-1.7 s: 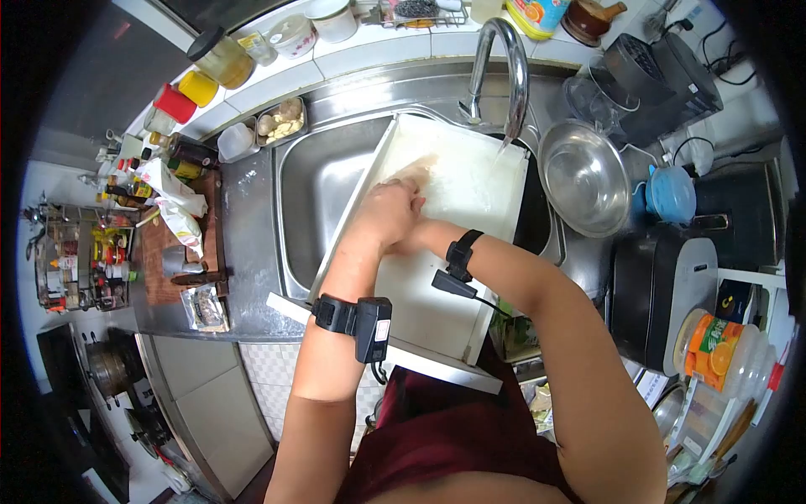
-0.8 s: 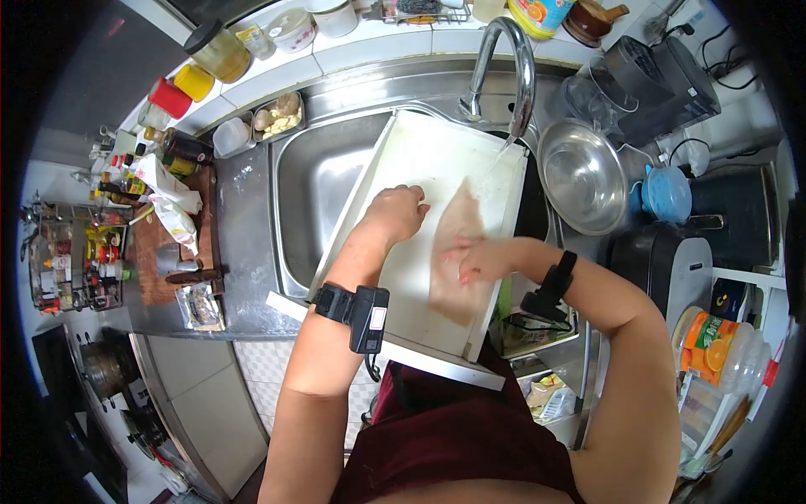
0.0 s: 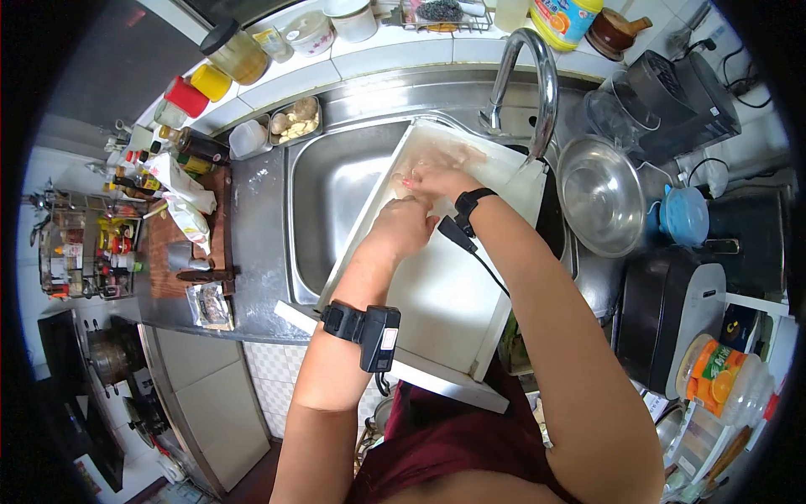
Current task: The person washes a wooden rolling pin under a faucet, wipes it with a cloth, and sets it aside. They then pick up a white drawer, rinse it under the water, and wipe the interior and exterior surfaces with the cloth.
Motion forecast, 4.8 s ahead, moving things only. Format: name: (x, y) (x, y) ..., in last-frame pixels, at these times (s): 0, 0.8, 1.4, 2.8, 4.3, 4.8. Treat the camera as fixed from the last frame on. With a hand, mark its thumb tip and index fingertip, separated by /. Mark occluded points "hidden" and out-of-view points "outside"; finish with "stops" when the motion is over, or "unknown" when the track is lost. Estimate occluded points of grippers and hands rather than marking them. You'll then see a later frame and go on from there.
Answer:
beige cleaning cloth: (435, 164) (406, 312) (455, 294) (415, 206) (429, 296) (431, 286)
right hand: (404, 185)/(412, 176) (406, 309)/(398, 302) (481, 325)/(452, 314) (394, 236)/(389, 220) (437, 347)/(413, 321) (445, 337)/(420, 311)

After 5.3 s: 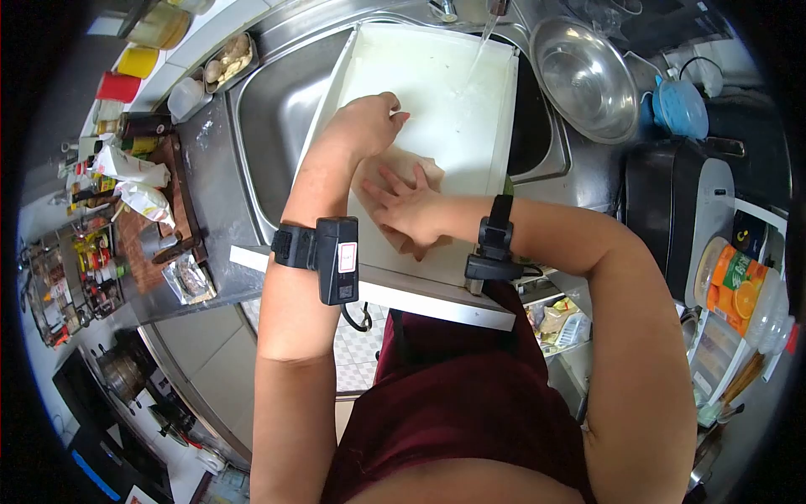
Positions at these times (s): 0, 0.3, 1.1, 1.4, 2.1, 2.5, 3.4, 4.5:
beige cleaning cloth: (405, 195) (404, 195) (406, 174) (445, 138) (387, 51) (365, 30) (475, 47) (372, 37)
left hand: (403, 114)/(390, 109) (401, 115)/(389, 110) (399, 113)/(388, 107) (399, 114)/(387, 107) (396, 114)/(386, 107) (397, 113)/(389, 107) (400, 118)/(391, 108) (382, 108)/(378, 108)
right hand: (425, 253)/(388, 223) (427, 254)/(389, 223) (417, 232)/(375, 191) (456, 210)/(418, 159) (393, 62)/(389, 59) (368, 36)/(360, 26) (478, 47)/(480, 36) (372, 51)/(357, 34)

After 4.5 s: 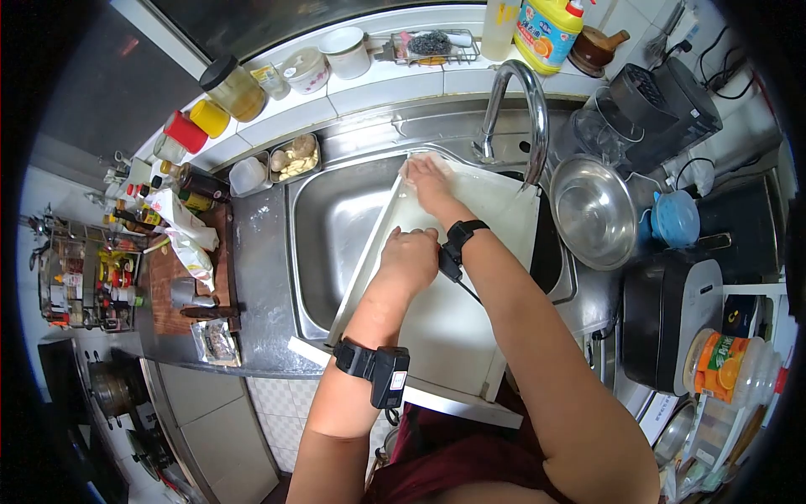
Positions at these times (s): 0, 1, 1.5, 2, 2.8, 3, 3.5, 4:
beige cleaning cloth: (422, 169) (364, 261) (411, 194) (409, 206) (379, 234) (383, 220) (346, 299) (360, 273)
right hand: (421, 182)/(410, 163) (368, 308)/(344, 292) (409, 240)/(402, 219) (404, 222)/(403, 206) (377, 243)/(368, 232) (373, 245)/(364, 229) (351, 347)/(330, 335) (364, 328)/(344, 312)

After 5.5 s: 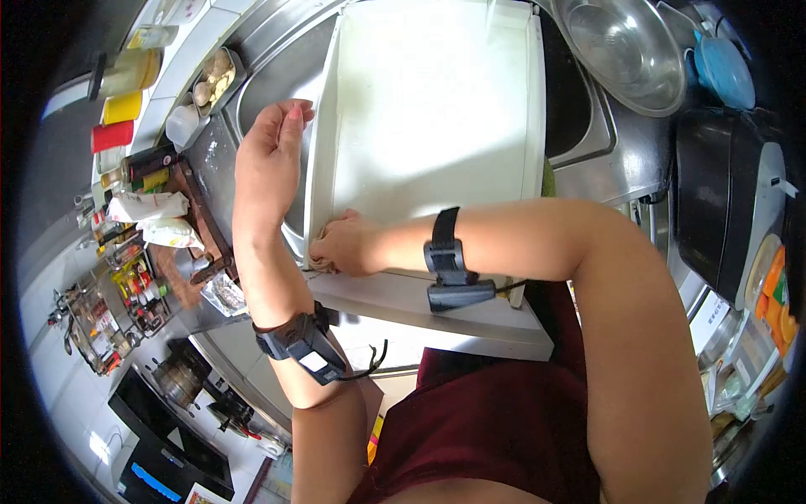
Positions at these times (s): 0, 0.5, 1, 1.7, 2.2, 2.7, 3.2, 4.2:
beige cleaning cloth: (327, 246) (336, 250) (461, 272) (458, 141) (486, 69) (450, 159) (418, 178) (424, 126)
left hand: (298, 112)/(307, 109) (293, 115)/(302, 112) (312, 114)/(315, 107) (430, 117)/(427, 113) (410, 113)/(407, 110) (417, 115)/(412, 113) (394, 185)/(383, 129) (437, 157)/(412, 102)
right hand: (339, 264)/(328, 260) (343, 248)/(342, 241) (457, 278)/(465, 277) (469, 182)/(441, 140) (476, 90)/(477, 71) (458, 161)/(449, 147) (418, 122)/(385, 148) (401, 85)/(412, 106)

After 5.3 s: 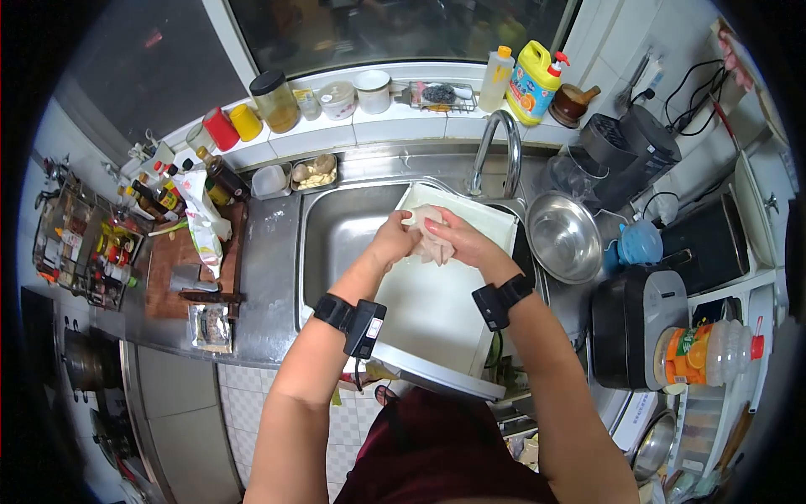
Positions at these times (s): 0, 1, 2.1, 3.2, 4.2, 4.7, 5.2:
beige cleaning cloth: (431, 236) (393, 334) (292, 354) (342, 346) (445, 389) (348, 363) (278, 371)
left hand: (420, 231)/(416, 220) (349, 285)/(362, 280) (231, 352)/(276, 313) (389, 381)/(389, 350) (476, 409)/(482, 388) (363, 379)/(372, 356) (266, 412)/(271, 378)
right hand: (433, 212)/(421, 211) (442, 292)/(437, 274) (343, 377)/(335, 351) (477, 344)/(473, 343) (541, 329)/(496, 321) (518, 345)/(485, 335) (460, 357)/(453, 345)

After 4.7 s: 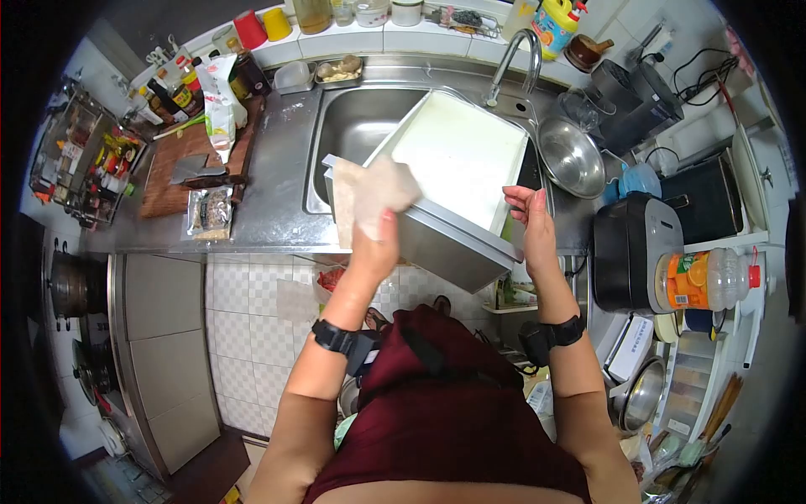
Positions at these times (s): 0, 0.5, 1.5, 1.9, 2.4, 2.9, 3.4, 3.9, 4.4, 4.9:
beige cleaning cloth: (371, 195) (295, 196) (324, 188) (436, 244) (471, 260) (443, 249) (439, 246) (339, 205) (366, 229) (370, 234)
left hand: (387, 209)/(396, 193) (272, 242)/(283, 211) (354, 204)/(348, 189) (465, 272)/(476, 256) (487, 287)/(496, 276) (471, 279)/(478, 265) (463, 274)/(469, 259) (376, 210)/(357, 198) (417, 226)/(403, 214) (412, 232)/(392, 229)
right hand: (543, 189)/(508, 189) (489, 194)/(478, 194) (475, 203)/(473, 201) (515, 185)/(484, 196) (522, 184)/(487, 196) (520, 184)/(486, 195) (518, 186)/(489, 198) (505, 186)/(481, 198) (458, 211)/(458, 212) (453, 217)/(453, 213)

